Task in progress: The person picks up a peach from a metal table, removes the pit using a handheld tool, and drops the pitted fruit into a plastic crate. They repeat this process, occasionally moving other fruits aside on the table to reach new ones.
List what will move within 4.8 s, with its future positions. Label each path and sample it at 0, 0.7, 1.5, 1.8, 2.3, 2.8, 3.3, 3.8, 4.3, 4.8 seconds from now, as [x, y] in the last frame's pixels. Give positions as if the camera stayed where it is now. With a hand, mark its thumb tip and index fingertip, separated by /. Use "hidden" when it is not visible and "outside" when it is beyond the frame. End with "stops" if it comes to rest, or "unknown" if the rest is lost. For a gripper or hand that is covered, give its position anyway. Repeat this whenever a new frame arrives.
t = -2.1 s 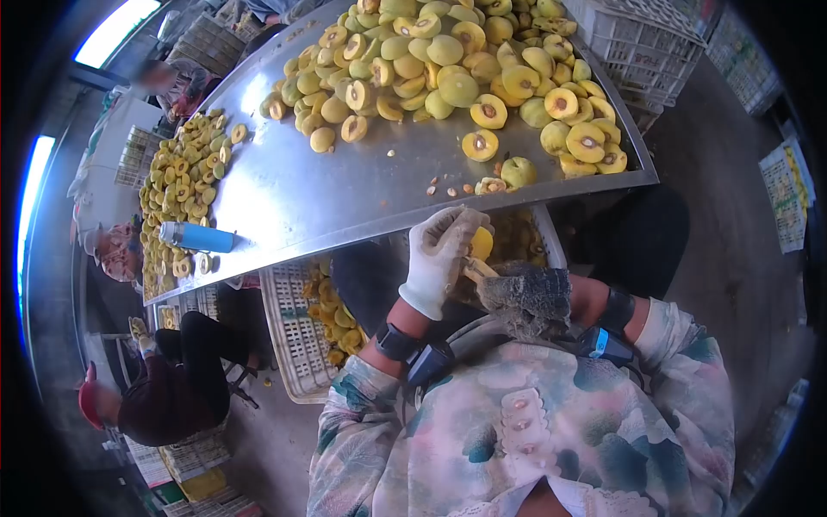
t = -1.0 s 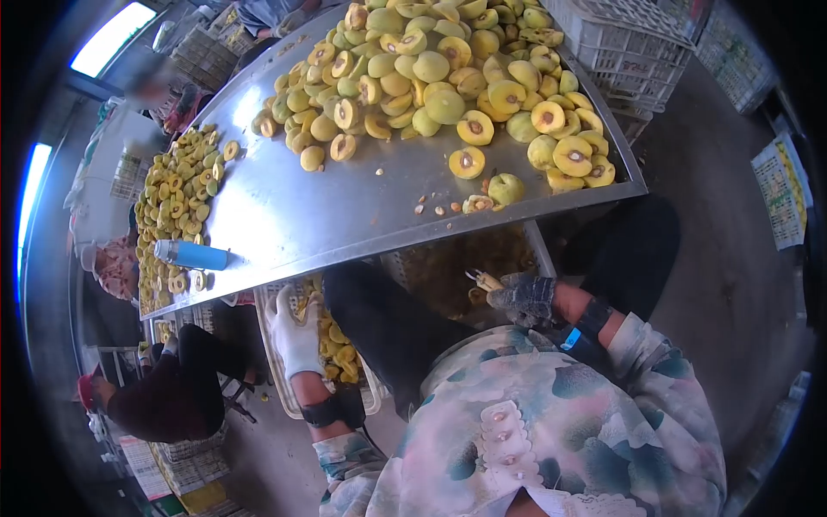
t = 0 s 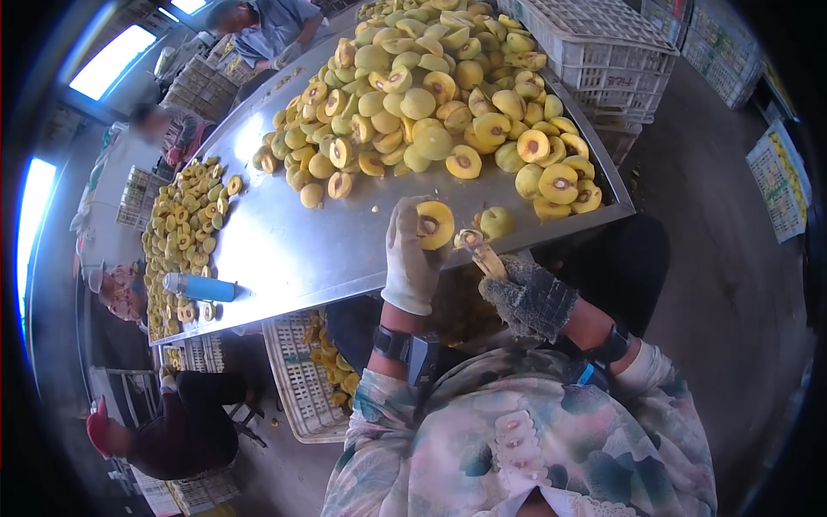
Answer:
wooden-handled pitting tool: [488, 261] [449, 292] [450, 318] [444, 314] [447, 318] [445, 320] [441, 333] [440, 335] [439, 330] [500, 299]
yellow peach half: [433, 225] [422, 281] [429, 309] [423, 300] [431, 298] [426, 300] [421, 321] [419, 319] [367, 324] hidden
left hand: [431, 209]/[432, 204] [394, 267]/[420, 252] [425, 264]/[442, 286] [404, 285]/[423, 270] [422, 268]/[441, 271] [408, 273]/[436, 275] [403, 281]/[443, 298] [406, 291]/[427, 286] [338, 302]/[368, 295] [470, 226]/[449, 196]
right hand: [482, 285]/[478, 279] [440, 318]/[447, 317] [452, 344]/[446, 343] [444, 334]/[440, 340] [464, 335]/[443, 338] [469, 332]/[446, 334] [465, 332]/[442, 350] [464, 341]/[445, 352] [458, 335]/[452, 346] [512, 314]/[499, 320]

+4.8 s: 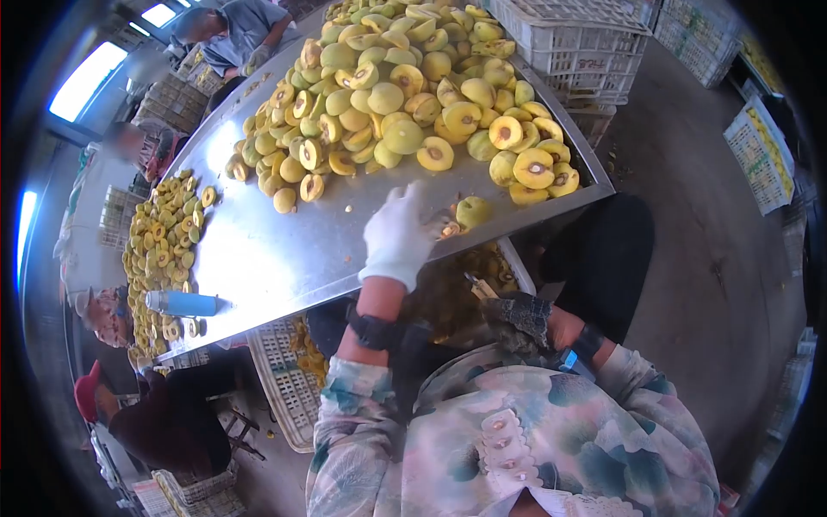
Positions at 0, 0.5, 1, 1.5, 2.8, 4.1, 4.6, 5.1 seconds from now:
wooden-handled pitting tool: [482, 290] [513, 274] [440, 269] [430, 284] [434, 299] [460, 309] [479, 282] [492, 294]
green-skinned peach half: [474, 212] [433, 188] [397, 248] [405, 264] [419, 277] [348, 321] hidden hidden
left hand: [445, 217]/[421, 188] [430, 178]/[438, 170] [343, 237]/[394, 222] [359, 259]/[399, 244] [386, 254]/[434, 256] [337, 309]/[342, 301] [306, 400]/[292, 377] [438, 269]/[442, 244]
right hand: [495, 304]/[483, 311] [521, 291]/[512, 301] [433, 297]/[431, 292] [425, 316]/[429, 299] [451, 311]/[436, 316] [477, 334]/[468, 317] [491, 296]/[481, 297] [491, 314]/[485, 317]

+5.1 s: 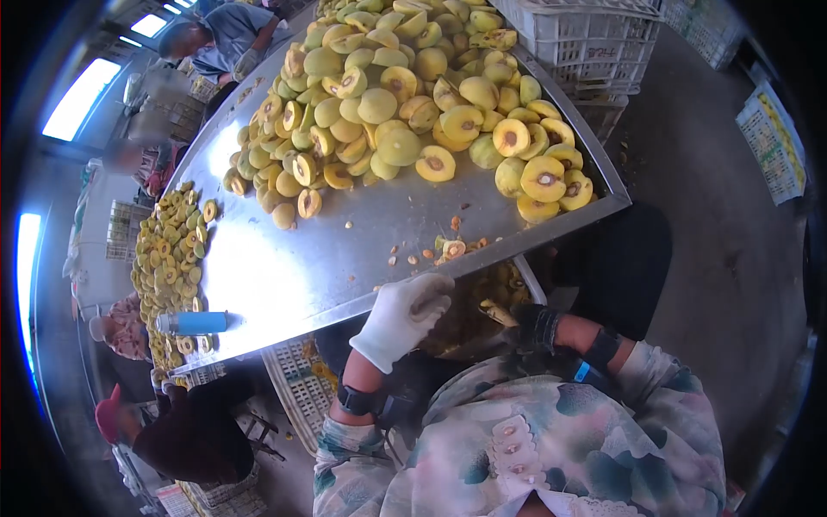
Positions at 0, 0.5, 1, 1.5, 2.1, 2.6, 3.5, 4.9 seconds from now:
wooden-handled pitting tool: [499, 314] [490, 313] [477, 307] [441, 312] [444, 331] [446, 351] [452, 346] [455, 309]
large peach half: [398, 146] [395, 137] [385, 244] [393, 292] [407, 322] [410, 331] [443, 324] hidden
green-skinned peach half: [384, 165] [373, 185] [359, 211] [359, 222] [359, 222] [359, 222] [359, 222] [370, 274]
left hand: [440, 299]/[444, 272] [409, 171]/[415, 135] [359, 231]/[395, 218] [361, 295]/[383, 263] [397, 321]/[386, 295] [409, 332]/[385, 322] [403, 301]/[441, 285] [336, 261]/[372, 249]
right hand: [498, 336]/[492, 338] [491, 333]/[486, 331] [480, 338]/[474, 335] [436, 344]/[434, 333] [438, 357]/[432, 351] [437, 378]/[424, 368] [483, 362]/[456, 371] [453, 336]/[447, 327]

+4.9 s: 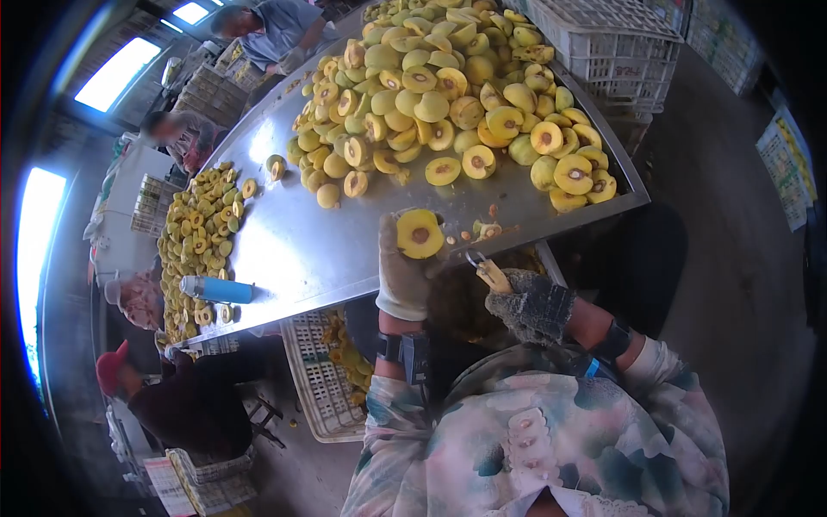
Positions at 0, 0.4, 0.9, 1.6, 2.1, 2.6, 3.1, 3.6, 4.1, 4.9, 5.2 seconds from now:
wooden-handled pitting tool: [492, 277] [473, 276] [476, 288] [483, 293] [494, 249] [515, 247] [499, 267] [489, 294] [498, 299] [492, 306] [491, 310]
green-skinned peach half: [419, 234] [437, 257] [455, 268] [459, 277] [473, 270] [466, 280] [462, 275] [470, 275] [481, 272] stops
left hand: [388, 220]/[422, 214] [412, 244]/[435, 228] [425, 260]/[444, 244] [425, 258]/[466, 248] [451, 262]/[470, 244] [463, 268]/[462, 242] [441, 265]/[453, 243] [446, 268]/[456, 248] [464, 259]/[474, 250] [471, 256]/[481, 256] [459, 262]/[489, 254]
right hand: [489, 301]/[483, 295] [466, 305]/[461, 297] [466, 317]/[460, 300] [475, 320]/[462, 304] [479, 280]/[482, 245] [486, 280]/[493, 241] [479, 306]/[475, 286] [475, 319]/[468, 309] [482, 331]/[476, 326] [503, 328]/[487, 330] [517, 322]/[484, 324]

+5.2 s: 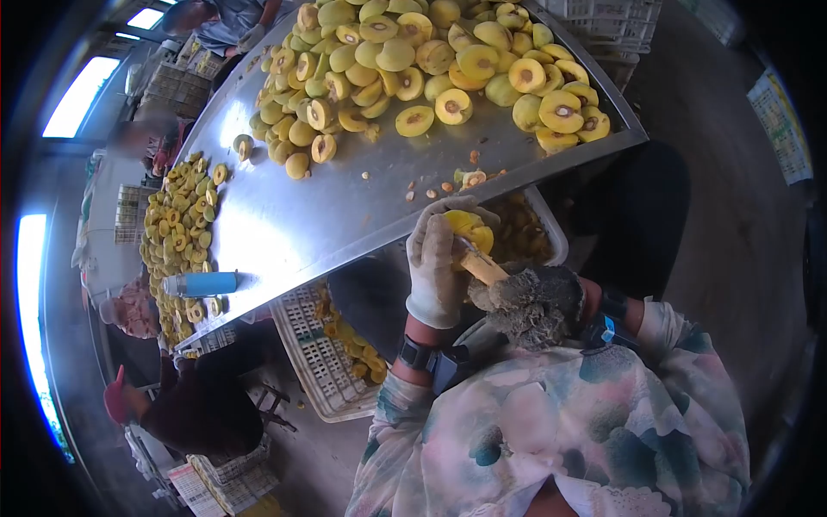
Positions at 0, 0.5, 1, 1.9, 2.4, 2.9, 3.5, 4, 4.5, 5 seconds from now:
wooden-handled pitting tool: [482, 268] [467, 292] [514, 239] [505, 209] [478, 234] [480, 254] [472, 278] [495, 268] [514, 251] [531, 232]
green-skinned peach half: [467, 233] [429, 255] hidden hidden hidden hidden hidden hidden hidden hidden
oval yellow peach half: [413, 121] [413, 121] [413, 121] [416, 159] [440, 218] [455, 223] [461, 242] [308, 308] hidden hidden
yellow peach half: [454, 107] [454, 107] [454, 107] [454, 107] [454, 107] [454, 107] [454, 107] [454, 107] [454, 107] [465, 127]
left hand: [436, 217]/[473, 205] [404, 243]/[438, 222] [314, 301]/[281, 288] [417, 164]/[409, 142] [430, 214]/[427, 193] [431, 225]/[436, 205] [431, 217]/[468, 215] [290, 296]/[299, 288] [337, 193]/[314, 181] [475, 135]/[455, 113]
right hand: [514, 280]/[476, 284] [485, 310]/[466, 311] [523, 250]/[519, 260] [498, 247]/[491, 236] [469, 272]/[467, 248] [478, 288]/[457, 264] [518, 299]/[466, 301] [501, 295]/[507, 282] [515, 280]/[520, 262] [530, 254]/[522, 225]

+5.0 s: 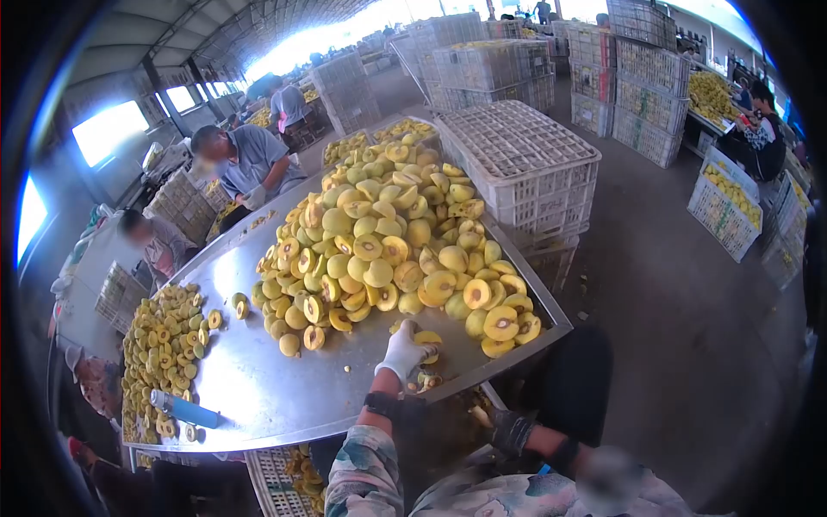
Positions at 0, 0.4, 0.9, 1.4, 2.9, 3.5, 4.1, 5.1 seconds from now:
wooden-handled pitting tool: [481, 415] [464, 387] [445, 394] [445, 415] [444, 434] [441, 433] [435, 455] [454, 444]
yellow peach half: [426, 345] [410, 394] [425, 409] [414, 413] [429, 415] [422, 430] [415, 462] hidden
left hand: [434, 346]/[421, 326] [407, 370]/[408, 366] [422, 396]/[424, 386] [406, 397]/[408, 389] [421, 401]/[423, 395] [418, 400]/[428, 396] [421, 426]/[429, 422] [265, 406]/[245, 397]
right hand: [480, 431]/[474, 410] [451, 410]/[455, 390] [439, 420]/[440, 400] [438, 438]/[437, 425] [455, 452]/[434, 445] [450, 447]/[431, 452] [449, 465]/[428, 474] [454, 461]/[462, 458]

